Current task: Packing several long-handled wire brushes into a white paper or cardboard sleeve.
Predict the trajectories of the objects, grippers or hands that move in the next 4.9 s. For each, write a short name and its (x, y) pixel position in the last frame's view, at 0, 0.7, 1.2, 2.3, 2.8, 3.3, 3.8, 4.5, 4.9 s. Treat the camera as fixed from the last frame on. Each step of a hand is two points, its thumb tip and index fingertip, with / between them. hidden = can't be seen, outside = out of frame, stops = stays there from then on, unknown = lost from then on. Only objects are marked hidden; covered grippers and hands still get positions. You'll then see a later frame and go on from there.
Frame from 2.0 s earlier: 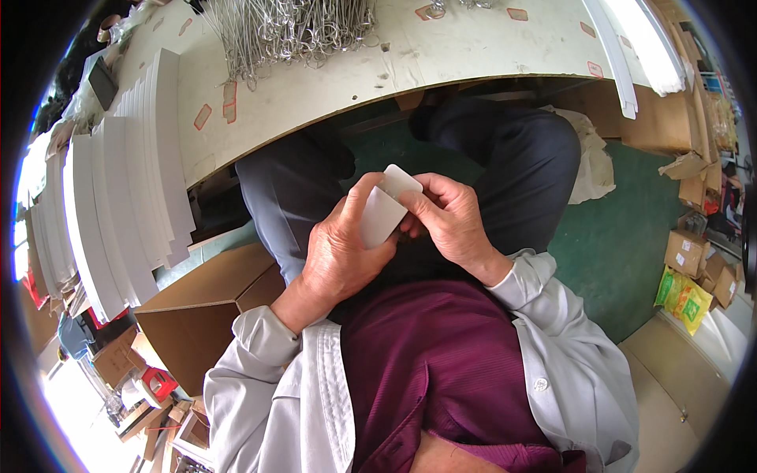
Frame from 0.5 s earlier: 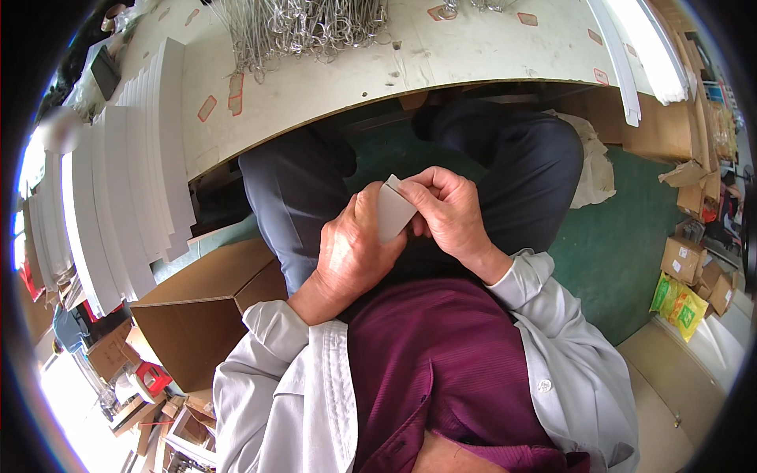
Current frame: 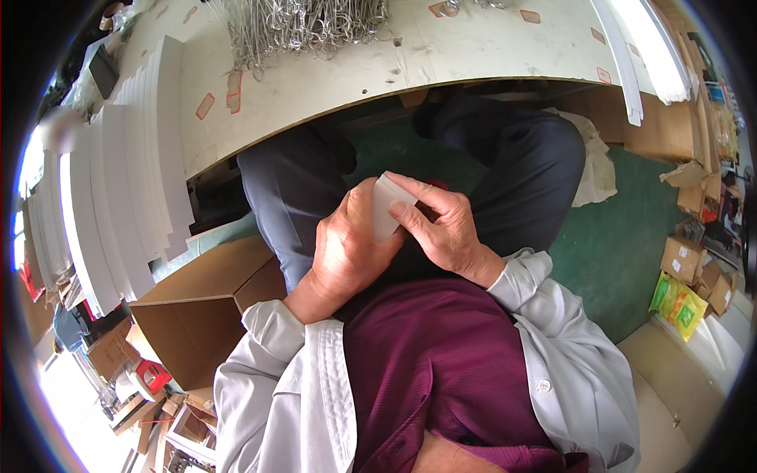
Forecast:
white cardboard sleeve: (388, 208) (352, 238) (146, 183) hidden hidden hidden hidden hidden hidden
white cardboard sleeve: (621, 61) (621, 61) (621, 61) (628, 53) (636, 61) (515, 126) (458, 150) (424, 140) (318, 184)
left hand: (398, 223)/(378, 178) (375, 237)/(358, 201) (149, 166)/(137, 170) (157, 168)/(137, 126) (346, 162)/(345, 111) (439, 173)/(483, 87) (413, 176)/(437, 104) (399, 165)/(401, 109) (400, 174)/(399, 120)
right hand: (391, 205)/(386, 175) (401, 175)/(395, 148) (410, 122)/(408, 114) (627, 98)/(649, 98) (630, 106)/(623, 100) (537, 128)/(525, 123) (480, 130)/(469, 125) (455, 145)/(477, 109) (443, 150)/(454, 133)

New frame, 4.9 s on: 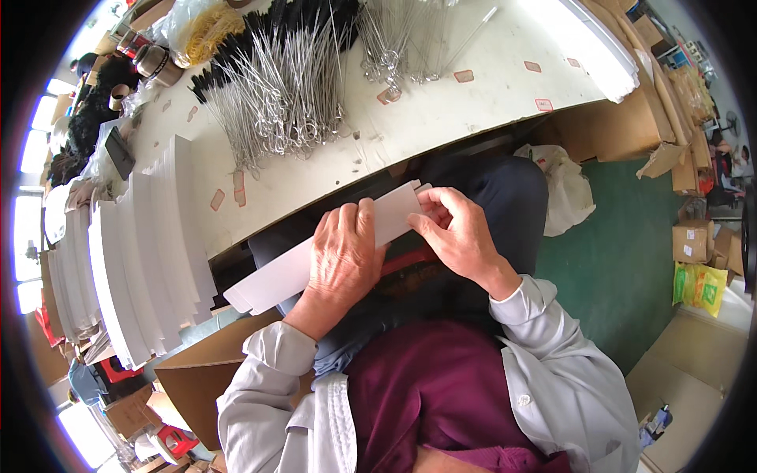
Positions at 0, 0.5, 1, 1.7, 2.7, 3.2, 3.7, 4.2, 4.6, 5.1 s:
white cardboard sleeve: (310, 260) (305, 266) (305, 267) (357, 241) (325, 172) (331, 164) (330, 175) (331, 175) (339, 249) (350, 252)
left hand: (381, 243)/(370, 200) (375, 251)/(373, 214) (377, 261)/(373, 212) (365, 266)/(357, 216) (328, 193)/(313, 156) (339, 180)/(318, 150) (344, 202)/(316, 162) (278, 225)/(262, 187) (352, 275)/(332, 227) (367, 275)/(341, 242)
right hand: (411, 218)/(419, 201) (412, 219)/(414, 224) (417, 227)/(417, 214) (418, 244)/(406, 202) (389, 166)/(371, 131) (393, 159)/(371, 127) (372, 186)/(352, 149) (423, 153)/(415, 109) (393, 217)/(369, 200) (392, 235)/(395, 206)

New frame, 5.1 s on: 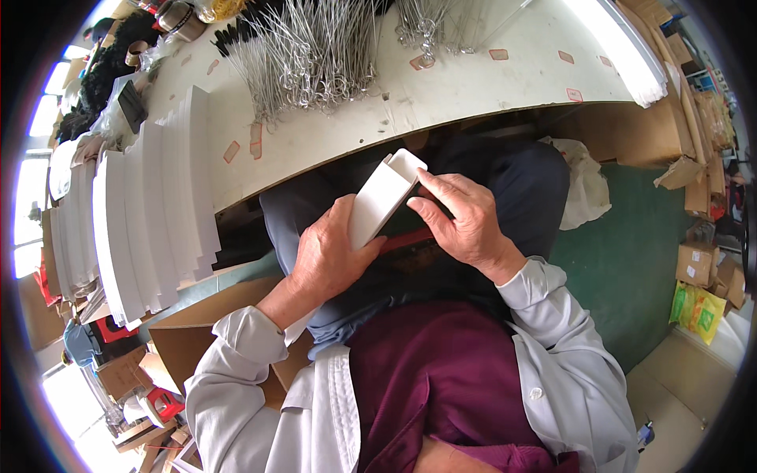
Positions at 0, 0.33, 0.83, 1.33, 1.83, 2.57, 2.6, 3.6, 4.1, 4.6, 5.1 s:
white cardboard sleeve: (371, 210) (382, 224) (385, 228) (390, 236) (391, 245) (395, 246) (394, 246) (386, 241) (385, 242) (386, 247) (295, 199)
left hand: (381, 242)/(357, 205) (396, 249)/(374, 200) (399, 245)/(384, 199) (400, 248)/(390, 213) (405, 251)/(381, 206) (410, 253)/(385, 229) (410, 253)/(385, 228) (402, 249)/(378, 217) (399, 248)/(375, 217) (395, 253)/(377, 221) (316, 224)/(278, 198)
right hand: (412, 201)/(418, 172) (398, 218)/(399, 221) (395, 228)/(398, 231) (398, 227)/(399, 209) (393, 228)/(396, 225) (399, 223)/(405, 231) (398, 224)/(405, 232) (403, 229)/(390, 221) (390, 243)/(390, 219) (389, 246)/(382, 224) (416, 149)/(417, 138)

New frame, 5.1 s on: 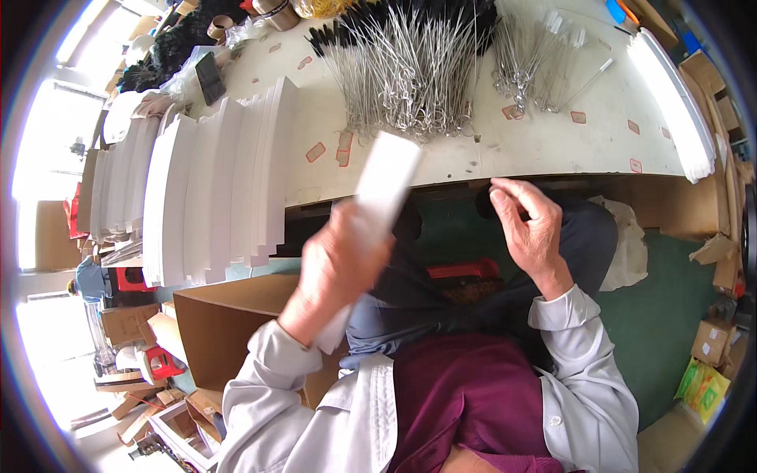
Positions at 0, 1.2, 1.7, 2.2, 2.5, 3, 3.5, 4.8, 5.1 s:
white cardboard sleeve: (373, 213) (312, 176) stops
bunch of black-bristled wire brushes: hidden hidden hidden (350, 91) (329, 85) (300, 55) (265, 50) (531, 139) (565, 143)
left hand: (387, 241)/(356, 207) (351, 132)/(348, 134) (359, 140)/(363, 134) (372, 133)/(371, 128) (358, 127)/(354, 124) (291, 74)/(292, 76) (229, 45)/(238, 46) (468, 244)/(479, 232) (496, 264)/(513, 242)
right hand: (497, 193)/(498, 183) (508, 159)/(510, 156) (419, 147)/(417, 128) (395, 142)/(388, 126) (397, 136)/(388, 121) (386, 141)/(380, 115) (385, 142)/(385, 120) (542, 109)/(511, 98) (573, 122)/(546, 112)

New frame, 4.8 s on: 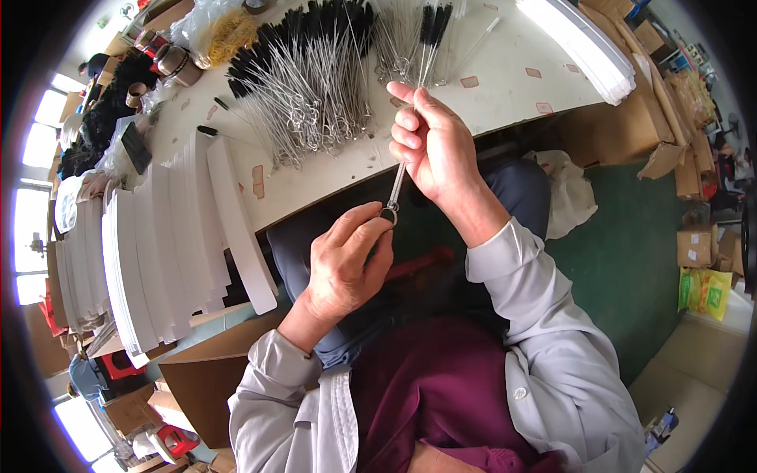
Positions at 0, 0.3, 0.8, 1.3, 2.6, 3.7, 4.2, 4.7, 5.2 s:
bunch of black-bristled wire brushes: (414, 118) (454, 110) (509, 81) (504, 80) (497, 75) (439, 91) (400, 159) (398, 180) (385, 184)
bunch of white-bristled wire brushes: hidden hidden hidden (434, 47) (468, 11) (419, 112) (392, 168) (383, 181) (377, 185)
left hand: (384, 236)/(388, 222) (423, 246)/(430, 220) (428, 139)/(426, 130) (427, 102)/(419, 100) outside outside (302, 85)/(313, 90) (299, 121)/(302, 127) (296, 144)/(295, 147)
right hand: (420, 87)/(389, 88) (458, 88)/(430, 88) (509, 77)/(491, 82) (503, 78)/(486, 86) (497, 77)/(482, 87) (453, 94)/(427, 112) (416, 169)/(400, 189) (416, 194)/(402, 205) (407, 208)/(400, 207)

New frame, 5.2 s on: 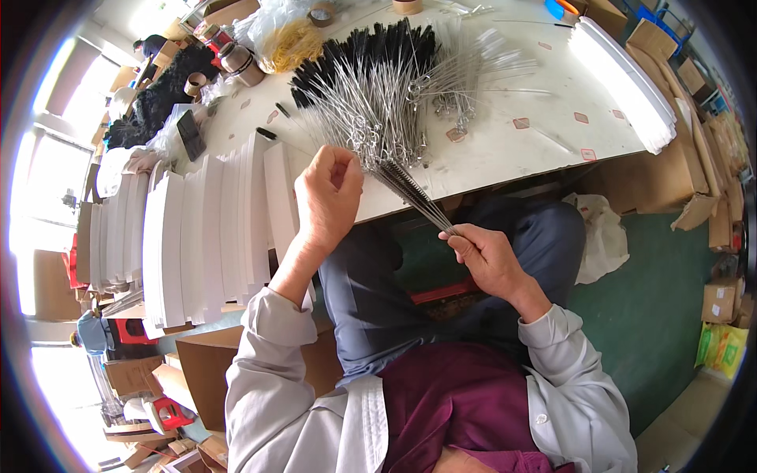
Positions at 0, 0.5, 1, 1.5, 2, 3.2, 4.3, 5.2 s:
white cardboard sleeve: (282, 213) (282, 213) (284, 216) (247, 227) (242, 219) (255, 229) (311, 247) (377, 300)
bunch of black-bristled wire brushes: (433, 213) (435, 227) (428, 233) (418, 248) (390, 274) (392, 271) hidden (449, 271)
bunch of white-bristled wire brushes: (426, 213) (430, 228) (423, 234) (411, 249) (387, 280) (390, 277) hidden (434, 282)
left hand: (356, 163)/(354, 165) (342, 223)/(336, 210) (307, 239)/(280, 243) (265, 239)/(273, 225) (259, 211)/(264, 190) (273, 221)/(289, 209) (337, 243)/(369, 236) (400, 309)/(395, 267)
right hand: (451, 238)/(444, 236) (451, 247)/(450, 251) (445, 248)/(443, 254) (438, 263)/(435, 272) (424, 294)/(424, 300) (422, 286)/(427, 289) (388, 275)/(399, 262) (430, 280)/(433, 265)

